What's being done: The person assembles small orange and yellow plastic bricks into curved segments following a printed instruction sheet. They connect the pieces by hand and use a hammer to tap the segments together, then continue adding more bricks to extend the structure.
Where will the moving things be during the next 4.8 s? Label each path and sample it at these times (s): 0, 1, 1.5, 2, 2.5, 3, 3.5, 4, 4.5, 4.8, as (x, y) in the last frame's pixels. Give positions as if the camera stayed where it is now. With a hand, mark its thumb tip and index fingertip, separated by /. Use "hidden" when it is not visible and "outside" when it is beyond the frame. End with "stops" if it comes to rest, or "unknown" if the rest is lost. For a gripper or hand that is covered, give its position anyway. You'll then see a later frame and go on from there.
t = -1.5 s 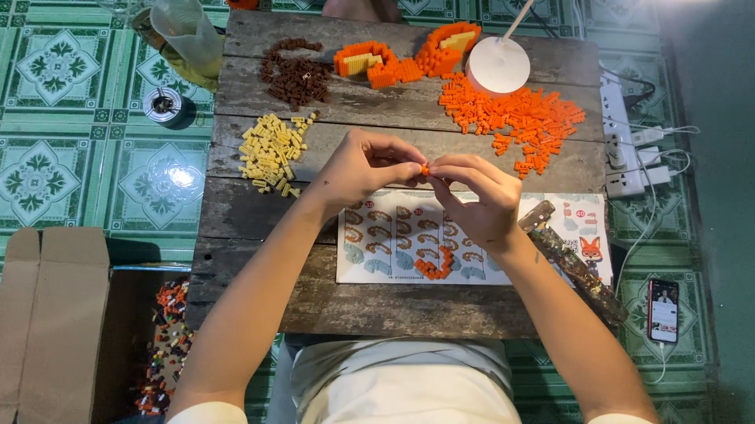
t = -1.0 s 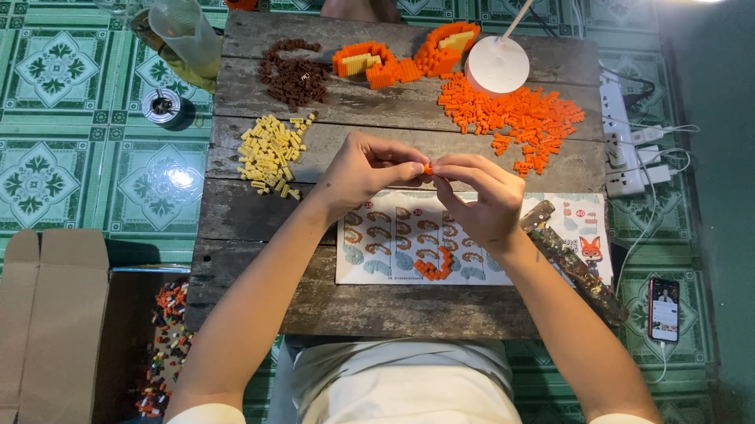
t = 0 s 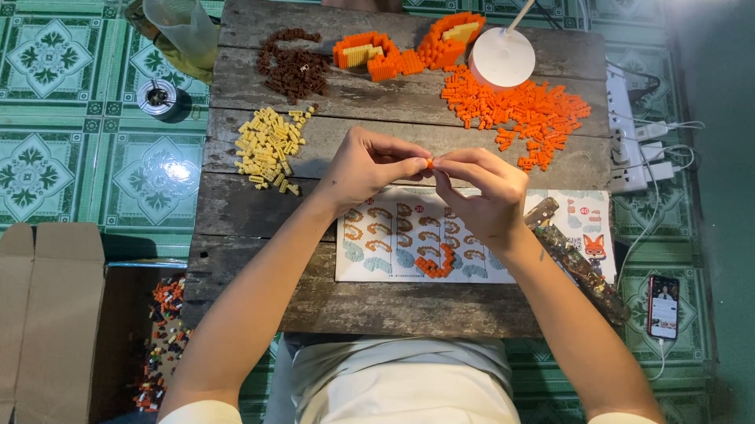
small orange brick piece: (429, 164) (428, 168) (433, 187) (435, 193) (423, 168) (428, 169) (425, 169) (422, 167) (417, 157) (370, 178)
small orange brick: hidden hidden hidden hidden hidden (443, 166) (433, 168) (430, 167) (425, 160) (376, 180)
left hand: (422, 162)/(425, 149) (422, 171)/(425, 157) (423, 184)/(433, 180) (424, 195)/(428, 189) (416, 169)/(418, 166) (418, 167)/(421, 165) (416, 168)/(420, 165) (412, 163)/(415, 161) (405, 156)/(419, 151) (359, 184)/(376, 173)
right hand: (440, 163)/(437, 167) (437, 170)/(431, 165) (542, 155)/(532, 149) (532, 157)/(526, 146) (458, 172)/(449, 164) (455, 172)/(451, 165) (443, 174)/(441, 172) (448, 179)/(442, 172) (445, 262)/(450, 249) (445, 257)/(447, 244)

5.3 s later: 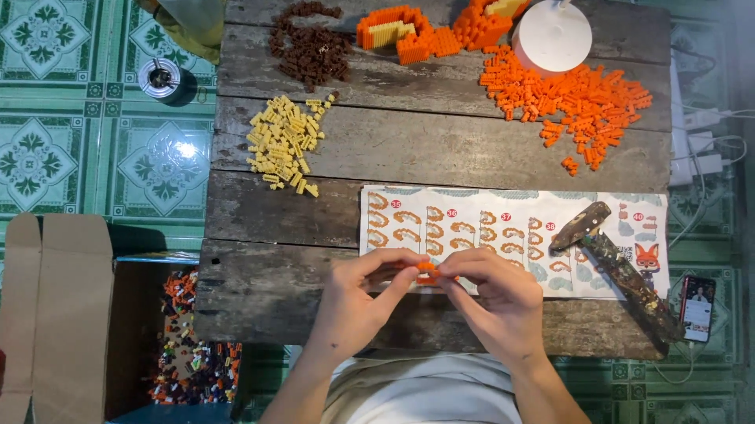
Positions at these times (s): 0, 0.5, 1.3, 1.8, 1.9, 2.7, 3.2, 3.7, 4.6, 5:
curved orange brick segment: (429, 277) (432, 278) (436, 283) (449, 288) (454, 284) (498, 275) stops
small orange brick piece: (423, 266) (429, 268) (434, 271) (440, 273) (443, 265) hidden hidden hidden hidden hidden
left hand: (412, 280)/(419, 262) (418, 280)/(422, 264) (424, 285)/(427, 266) (430, 288)/(439, 270) (425, 282)/(436, 263) (381, 176)/(388, 161) (397, 140)/(407, 124) (431, 180)/(449, 165) (428, 181)/(433, 161) (435, 183)/(444, 166)
right hand: (444, 292)/(444, 276) (443, 289)/(448, 274) (442, 288)/(450, 268) (458, 291)/(452, 277) (464, 286)/(457, 269) (562, 173)/(564, 157) (542, 159)/(538, 147) (458, 180)/(461, 163) (558, 148)/(554, 134) (498, 170)/(493, 159)

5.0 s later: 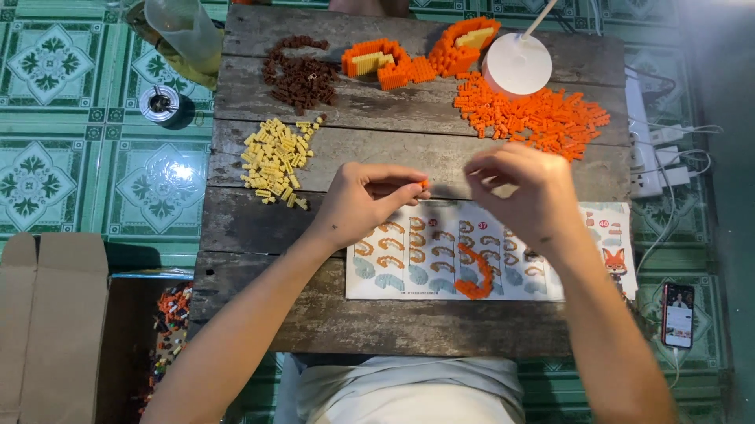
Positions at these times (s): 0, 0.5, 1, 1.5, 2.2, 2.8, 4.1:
small orange brick: (425, 184) (424, 179) (424, 179) (424, 180) (426, 183) (362, 129) (382, 146)
left hand: (417, 191)/(425, 175) (419, 187)/(420, 175) (421, 189)/(421, 175) (421, 190)/(421, 175) (421, 190)/(424, 177) (356, 129)/(363, 121) (380, 149)/(384, 133)
right hand: (474, 179)/(469, 169) (435, 184)/(435, 184) (433, 183)/(432, 187) (433, 183)/(431, 187) (437, 184)/(433, 187) (454, 169)/(443, 157) (516, 122)/(509, 114)

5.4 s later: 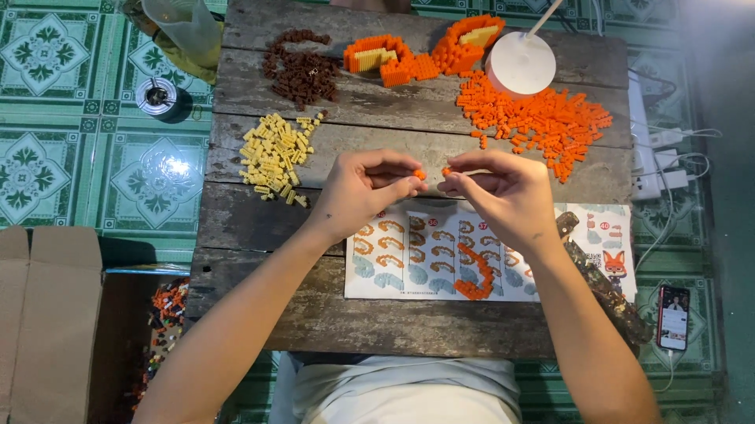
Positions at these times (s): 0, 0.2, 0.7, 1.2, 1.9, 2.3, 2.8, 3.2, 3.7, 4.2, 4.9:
curved orange brick segment: (481, 277) (481, 277) (481, 277) (481, 277) (481, 277) (480, 282) (489, 253) (453, 235) (449, 230) (450, 221) (447, 220)
small orange brick: (420, 174) (423, 177) (424, 179) (424, 179) (422, 178) (422, 171) (423, 179) (395, 151) (397, 153) (423, 183) (422, 182)
small orange brick: (446, 172) (441, 174) (432, 177) (431, 178) (428, 178) (428, 175) (429, 184) (401, 155) (402, 157) hidden hidden
left hand: (416, 182)/(419, 164) (420, 187)/(421, 167) (419, 188)/(421, 170) (421, 189)/(420, 170) (422, 187)/(421, 168) (416, 178)/(419, 163) (416, 183)/(420, 169) (393, 155)/(397, 142) (393, 157)/(394, 147) (420, 190)/(423, 173) (418, 190)/(420, 173)
right hand: (456, 178)/(451, 164) (450, 178)/(447, 168) (442, 182)/(439, 174) (441, 184)/(438, 178) (436, 185)/(435, 178) (464, 258)/(469, 251) (472, 235)/(468, 225) (448, 221)/(450, 203) (444, 209)/(439, 198) (446, 189)/(442, 183) (443, 187)/(441, 182)

